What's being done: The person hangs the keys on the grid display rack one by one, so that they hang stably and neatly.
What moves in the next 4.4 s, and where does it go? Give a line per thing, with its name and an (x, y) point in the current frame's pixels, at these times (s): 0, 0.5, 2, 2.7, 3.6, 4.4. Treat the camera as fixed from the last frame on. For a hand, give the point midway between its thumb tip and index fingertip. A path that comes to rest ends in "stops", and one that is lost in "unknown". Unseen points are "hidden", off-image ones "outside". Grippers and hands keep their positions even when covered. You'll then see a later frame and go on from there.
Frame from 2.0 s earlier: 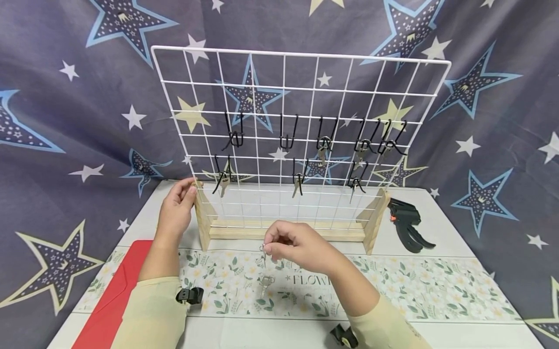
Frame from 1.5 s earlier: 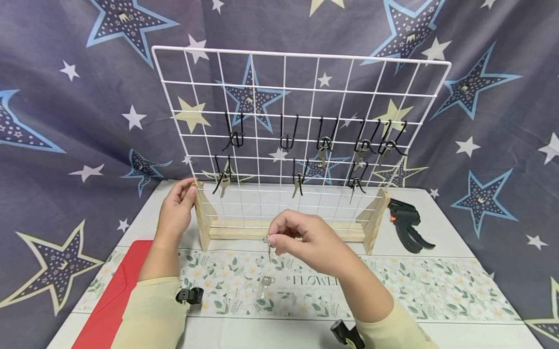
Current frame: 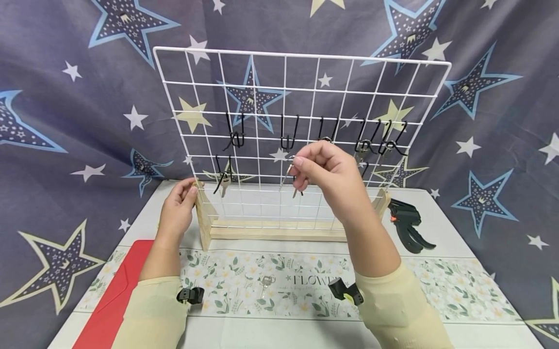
silver key on a ring: (289, 174) (284, 166) (286, 156) (285, 155) (286, 154) (286, 149)
right hand: (291, 163) (288, 157) (286, 148) (285, 145) (285, 146) (279, 178)

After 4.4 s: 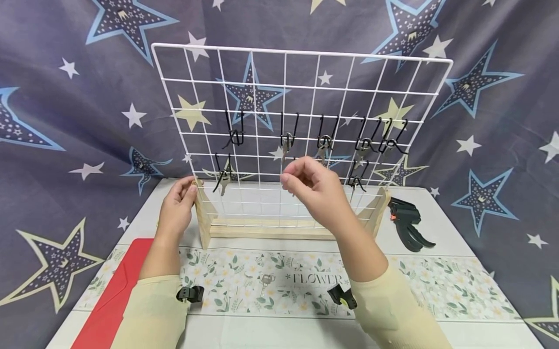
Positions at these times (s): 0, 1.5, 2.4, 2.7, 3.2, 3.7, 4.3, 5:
right hand: (279, 177) (263, 247) (270, 267) (269, 270) (267, 274) (269, 270) (274, 272) (268, 262)

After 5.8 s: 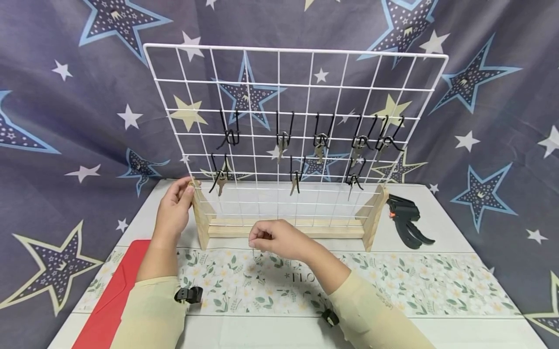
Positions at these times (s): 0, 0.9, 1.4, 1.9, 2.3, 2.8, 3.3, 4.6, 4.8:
silver key on a ring: (254, 250) (244, 228) (236, 212) (232, 197) (227, 182) (222, 171) (220, 164) (227, 152) (228, 150)
right hand: (245, 243) (238, 217) (234, 201) (231, 183) (227, 168) (222, 155) (219, 151) (227, 140) (227, 139)

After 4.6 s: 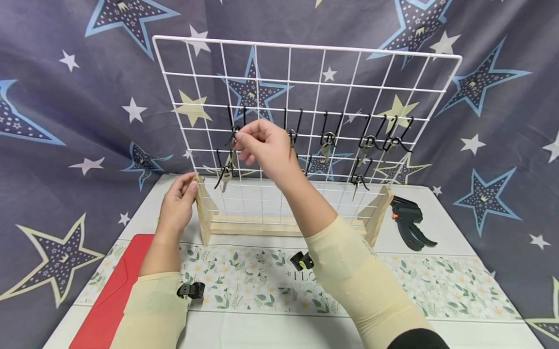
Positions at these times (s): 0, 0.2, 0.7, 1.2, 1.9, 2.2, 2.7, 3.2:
right hand: (233, 136) (234, 135) (235, 132) (236, 132) (236, 162) (248, 188) (275, 225) (299, 240)

